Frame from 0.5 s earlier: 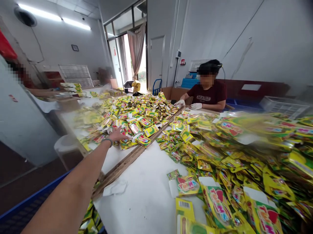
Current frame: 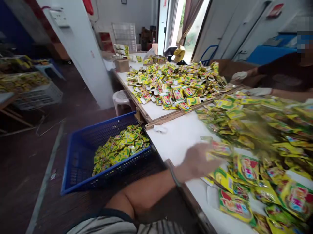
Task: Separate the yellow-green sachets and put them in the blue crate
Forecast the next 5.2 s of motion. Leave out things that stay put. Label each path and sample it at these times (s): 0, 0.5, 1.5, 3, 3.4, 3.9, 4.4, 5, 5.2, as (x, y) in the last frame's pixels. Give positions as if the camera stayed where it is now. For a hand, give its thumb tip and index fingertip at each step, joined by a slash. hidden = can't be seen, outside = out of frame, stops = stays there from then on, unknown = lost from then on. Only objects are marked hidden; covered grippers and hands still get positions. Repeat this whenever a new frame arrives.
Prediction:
yellow-green carton with red print: hidden (239, 210) (276, 205) outside outside (285, 224) (283, 228) outside outside
yellow-green carton with red print: (223, 177) (220, 166) stops
left hand: (222, 157)/(218, 146) (242, 229)/(237, 207) outside/(270, 185) outside/(289, 226) outside outside/(281, 207) outside/(285, 214) outside outside

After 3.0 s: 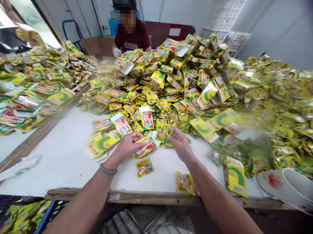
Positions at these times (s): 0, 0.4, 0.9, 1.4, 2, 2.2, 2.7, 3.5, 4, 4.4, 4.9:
small yellow sachet: hidden hidden hidden (168, 131) (160, 139) (159, 140) hidden hidden hidden hidden hidden
left hand: (149, 142)/(144, 141) (152, 144)/(149, 139) (145, 139)/(141, 133) (147, 141)/(144, 136) (152, 145)/(152, 140) (152, 146)/(151, 141) (151, 143)/(150, 135) (152, 145)/(150, 137) (150, 144)/(149, 136) (153, 146)/(152, 137) (148, 135)/(144, 127)
right hand: (164, 134)/(164, 133) (164, 137)/(162, 136) (159, 142)/(157, 134) (164, 134)/(163, 131) (159, 140)/(158, 138) (157, 142)/(156, 137) (157, 138)/(159, 132) (156, 141)/(160, 141) (157, 142)/(160, 142) (154, 147)/(153, 148) (155, 138)/(157, 133)

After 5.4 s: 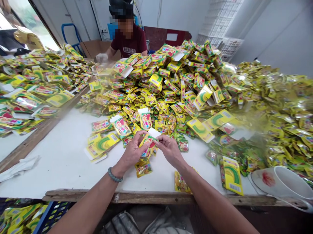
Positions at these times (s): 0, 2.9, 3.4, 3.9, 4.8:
yellow-green carton with red print: (121, 127) (121, 127) (121, 125) (145, 137) (152, 149)
left hand: (152, 142)/(149, 134) (158, 141)/(152, 139) (134, 124)/(125, 123) (146, 135)/(143, 130) (160, 145)/(157, 139)

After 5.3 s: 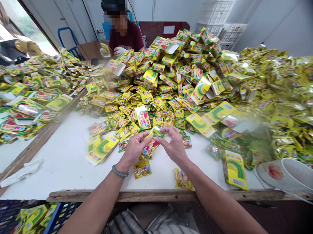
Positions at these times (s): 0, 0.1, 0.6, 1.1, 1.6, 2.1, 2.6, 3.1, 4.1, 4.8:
small yellow sachet: (145, 155) (145, 155) (145, 155) (145, 155) (145, 155) (145, 155) (145, 155) (146, 156) (155, 141) (153, 141)
left hand: (153, 137)/(155, 135) (153, 137)/(155, 134) (149, 132)/(145, 125) (152, 136)/(148, 130) (153, 138)/(146, 133) (150, 136)/(147, 132) unknown
right hand: (155, 136)/(157, 133) (155, 136)/(158, 134) (155, 136)/(158, 129) (153, 137)/(152, 138) (153, 138)/(151, 136) (154, 142)/(149, 137) (152, 141)/(148, 130) (146, 154)/(147, 151) (151, 143)/(154, 142) (152, 143)/(155, 136)

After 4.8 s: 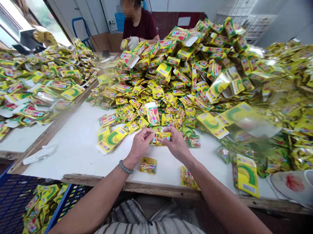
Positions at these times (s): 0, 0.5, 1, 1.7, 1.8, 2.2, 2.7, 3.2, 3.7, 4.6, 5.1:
yellow-green carton with red print: (113, 138) (113, 138) (118, 138) (123, 137) (123, 138) (147, 131) (155, 143) (156, 143) (157, 141) (157, 142) (157, 144)
small yellow sachet: (163, 136) (163, 135) (164, 135) (163, 136) (163, 136) (170, 131) (178, 128) (173, 130) (170, 133) (172, 131) (169, 131)
left hand: (157, 134)/(153, 134) (160, 137)/(153, 133) (128, 136)/(122, 132) (131, 145)/(126, 130) (132, 139)/(129, 125) (146, 132)/(137, 120) (160, 141)/(155, 140) (160, 137)/(155, 136) (159, 141)/(156, 138) (160, 137)/(155, 136) (163, 143)/(157, 140)
right hand: (160, 138)/(164, 132) (157, 139)/(158, 140) (160, 138)/(159, 137) (159, 138)/(158, 137) (159, 138)/(159, 139) (164, 134)/(164, 132) (169, 131)/(168, 128) (169, 133)/(167, 131) (170, 136)/(168, 134) (168, 133)/(168, 133) (166, 133)/(166, 132)

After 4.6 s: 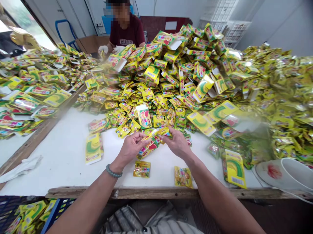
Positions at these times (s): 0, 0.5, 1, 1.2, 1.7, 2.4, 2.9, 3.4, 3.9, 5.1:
small yellow sachet: (163, 133) (160, 133) (169, 134) (163, 141) (165, 131) (161, 131) (160, 133) (153, 132) hidden hidden
left hand: (152, 140)/(147, 139) (155, 145)/(150, 142) (150, 141)/(146, 137) (147, 139)/(143, 135) (152, 141)/(148, 138) (154, 142)/(149, 140) (154, 140)/(151, 138) (153, 140)/(153, 133) (149, 134)/(143, 126) (153, 139)/(145, 132)
right hand: (159, 134)/(159, 134) (158, 135)/(157, 134) (163, 135)/(162, 132) (161, 145)/(157, 141) (161, 133)/(162, 134) (157, 133)/(160, 136) (154, 136)/(155, 136) (155, 135)/(156, 133) (154, 136)/(155, 128) (152, 137)/(151, 136)

